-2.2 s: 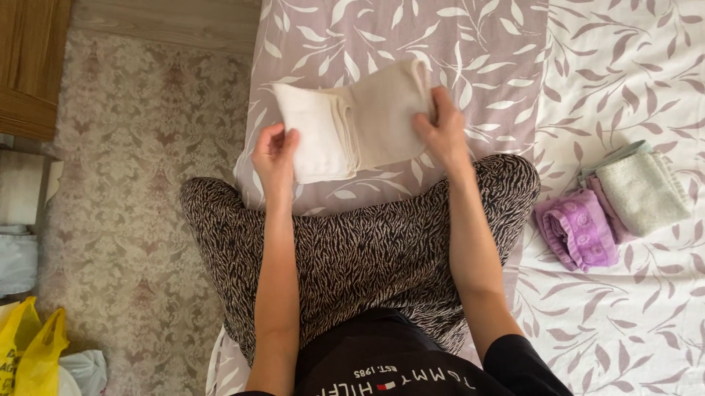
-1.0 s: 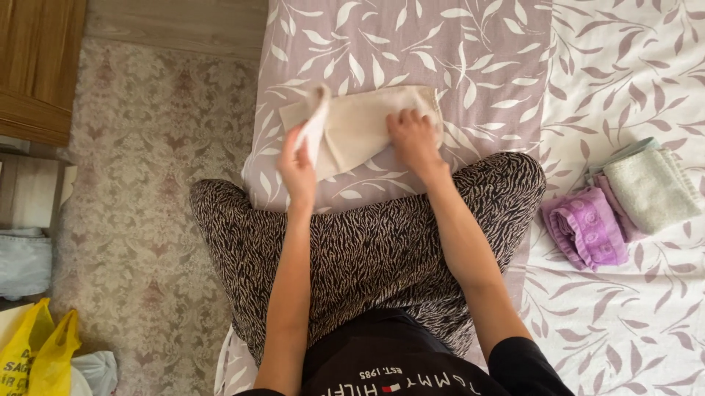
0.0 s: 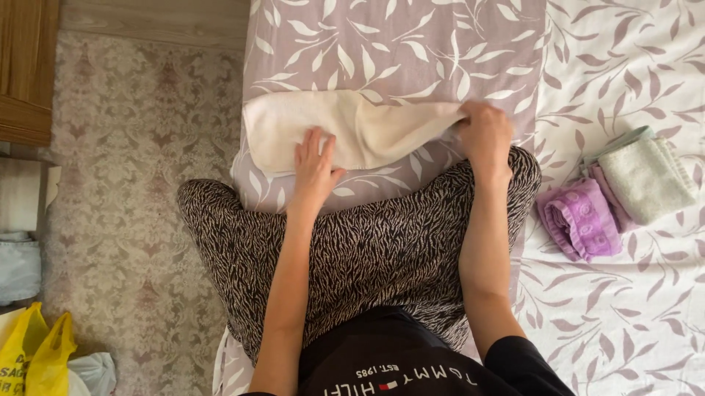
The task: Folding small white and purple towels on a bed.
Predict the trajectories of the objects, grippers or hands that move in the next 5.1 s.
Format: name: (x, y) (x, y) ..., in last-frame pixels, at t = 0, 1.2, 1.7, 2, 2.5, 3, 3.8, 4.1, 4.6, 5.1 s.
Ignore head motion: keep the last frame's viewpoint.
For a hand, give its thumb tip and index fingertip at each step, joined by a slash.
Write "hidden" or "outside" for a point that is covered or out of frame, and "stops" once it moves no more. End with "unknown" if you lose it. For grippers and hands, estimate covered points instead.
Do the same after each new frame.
cream towel with carrot print: (355, 130) (365, 146) (350, 112) (352, 98) (328, 108) (329, 110) (327, 103) (328, 105) (365, 94) (367, 86)
left hand: (344, 170)/(333, 136) (334, 199)/(320, 180) (258, 64)/(245, 42) (352, 131)/(347, 112) (336, 143)/(331, 132) (343, 86)/(330, 68) (282, 106)/(265, 90) (270, 120)/(252, 117) (374, 67)/(366, 48) (367, 108)/(365, 104)
right hand: (465, 129)/(459, 123) (476, 103)/(480, 107) (444, 50)/(470, 19) (458, 104)/(479, 92) (356, 133)/(355, 125) (359, 129)/(351, 114) (360, 157)/(354, 146) (360, 162)/(355, 152) (402, 115)/(412, 101) (389, 94)/(402, 90)

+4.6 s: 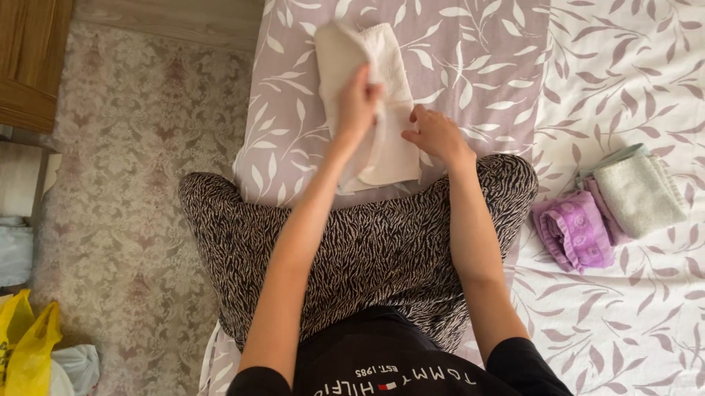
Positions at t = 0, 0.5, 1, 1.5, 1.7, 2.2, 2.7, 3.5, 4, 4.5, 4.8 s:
cream towel with carrot print: (369, 110) (371, 102) (363, 107) (364, 105) (365, 105) (362, 102) (362, 114) (357, 111) (362, 111) (371, 128) (373, 124)
left hand: (379, 84)/(372, 66) (369, 124)/(368, 119) (393, 175)/(394, 167) (404, 177)/(408, 170) (374, 154)/(385, 147) (351, 184)/(367, 151) (346, 155)/(343, 149) (333, 125)/(333, 142) (353, 170)/(353, 130) (340, 128)/(339, 129) (338, 110)/(333, 119)
right hand: (405, 134)/(415, 120) (393, 111)/(405, 109) (395, 95)/(403, 94) (397, 100)/(404, 87) (405, 120)/(388, 109) (392, 158)/(389, 144) (391, 147)/(396, 126) (384, 142)/(379, 126) (388, 150)/(380, 131) (392, 126)/(405, 112) (395, 118)/(410, 102)

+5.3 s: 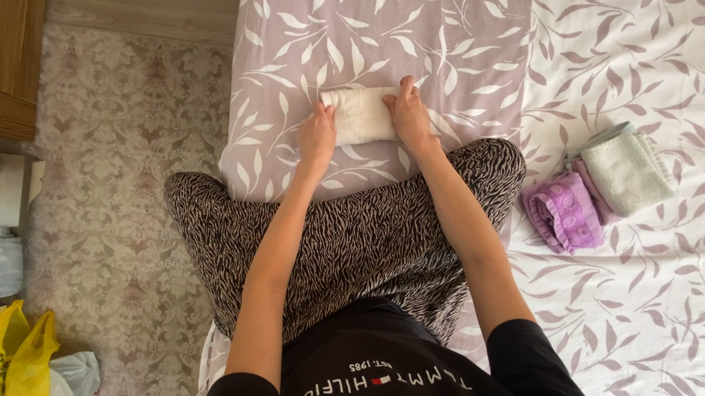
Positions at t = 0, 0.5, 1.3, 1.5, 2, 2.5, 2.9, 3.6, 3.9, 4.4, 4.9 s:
cream towel with carrot print: (361, 116) (373, 121) (383, 128) (386, 138) (383, 151) (388, 152) (374, 155) stops
purple patterned towel: (563, 212) (563, 212) (563, 212) (563, 212) (563, 212) (579, 214) (551, 156) (370, 122) (357, 118) (381, 125) (345, 94)
left hand: (332, 107)/(325, 116) (385, 127)/(370, 97) (392, 116)/(369, 86) (399, 118)/(368, 112) (376, 117)/(365, 105) (428, 156)/(423, 128) (439, 161)/(441, 126) (334, 135)/(336, 118) (331, 132)/(335, 123) (317, 131)/(311, 94) (315, 104)/(307, 82)
right hand: (384, 95)/(406, 84) (366, 148)/(366, 104) (386, 121)/(403, 95) (394, 125)/(408, 104) (460, 135)/(474, 113) (567, 213)/(607, 194) (601, 166)/(615, 160) (417, 107)/(434, 61) (397, 147)/(398, 95) (463, 68)/(452, 85) (409, 106)/(416, 85)

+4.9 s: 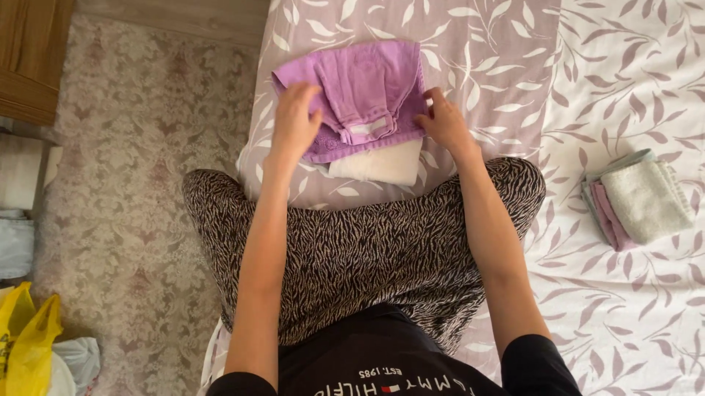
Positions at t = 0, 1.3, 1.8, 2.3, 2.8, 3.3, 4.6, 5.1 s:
cream towel with carrot print: (377, 162) (377, 162) (377, 162) (377, 162) (377, 162) (377, 162) (377, 162) (421, 140)
purple patterned towel: (355, 99) (351, 97) (346, 98) (348, 93) (347, 82) (361, 92) (373, 148) (379, 148)
left hand: (323, 107)/(317, 85) (292, 120)/(296, 112) (290, 97)/(274, 93) (361, 94)/(347, 59) (365, 66)/(342, 61) (399, 49)/(381, 44) (335, 126)/(331, 119) (367, 150)/(334, 118)
right hand: (417, 115)/(426, 95) (429, 79)/(429, 81) (412, 77)/(423, 74) (396, 98)/(424, 87) (409, 59)/(430, 44) (369, 88)/(379, 60) (369, 164)/(372, 124) (395, 142)/(414, 114)

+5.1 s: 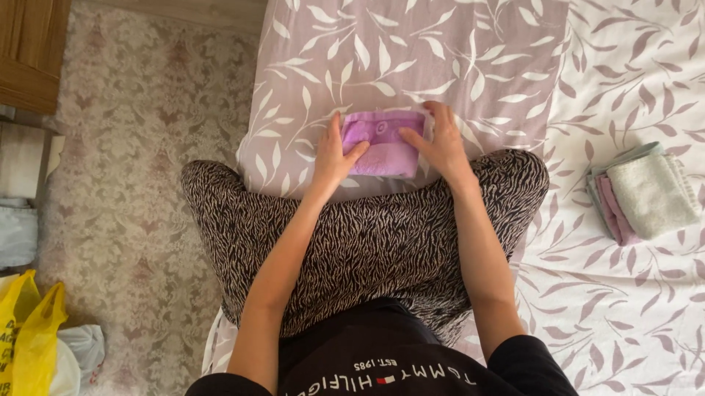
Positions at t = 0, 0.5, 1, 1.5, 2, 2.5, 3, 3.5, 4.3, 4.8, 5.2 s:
cream towel with carrot print: (425, 134) (444, 128) (468, 120) (566, 288) (553, 267) stops
purple patterned towel: (382, 143) (382, 148) (500, 163) (591, 264) (608, 255) (590, 252) stops
pale greenish-white towel: (652, 195) (652, 195) (652, 195) (652, 195) (654, 197) (586, 110) (353, 111) (353, 107) (361, 113) stops
left hand: (370, 145)/(336, 112) (372, 137)/(350, 125) (500, 147)/(485, 108) (594, 264)/(624, 238) (592, 256)/(604, 243) (516, 139)/(510, 121) (346, 116)/(338, 102) (365, 128)/(336, 110) (319, 122)/(314, 114) (310, 120)/(306, 116) (316, 125)/(311, 118)
right hand: (399, 137)/(417, 108) (390, 151)/(422, 124) (541, 164)/(542, 138) (621, 274)/(613, 265) (645, 219)/(681, 212) (655, 149)/(647, 141) (393, 99)/(394, 87) (379, 120)/(365, 140) (421, 94)/(412, 96) (433, 100)/(443, 70) (408, 109)/(422, 85)

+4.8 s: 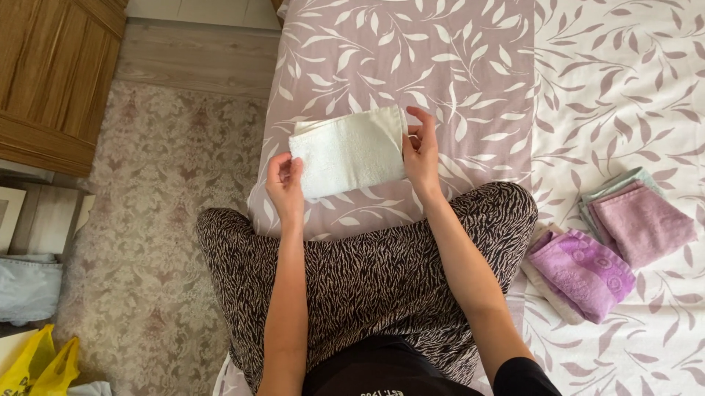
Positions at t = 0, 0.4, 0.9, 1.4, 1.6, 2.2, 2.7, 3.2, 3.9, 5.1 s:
pale greenish-white towel: (349, 153) (350, 155) (349, 157) (356, 172) (355, 176) (352, 181) (350, 181) (362, 132) (359, 166) (355, 157)
left hand: (298, 161)/(295, 157) (305, 165)/(300, 159) (303, 175)/(306, 167) (306, 197)/(320, 197) (350, 191)/(353, 180) (379, 218)/(378, 216) (392, 241)/(392, 223) (309, 165)/(317, 166) (304, 194)/(305, 190) (356, 205)/(358, 171)
right hand: (403, 136)/(409, 110) (386, 147)/(397, 125) (376, 160)/(397, 125) (402, 195)/(383, 192) (386, 194)/(378, 190) (402, 143)/(411, 137) (379, 148)/(392, 135) (435, 118)/(447, 104) (430, 184)/(416, 182) (398, 189)/(394, 165)

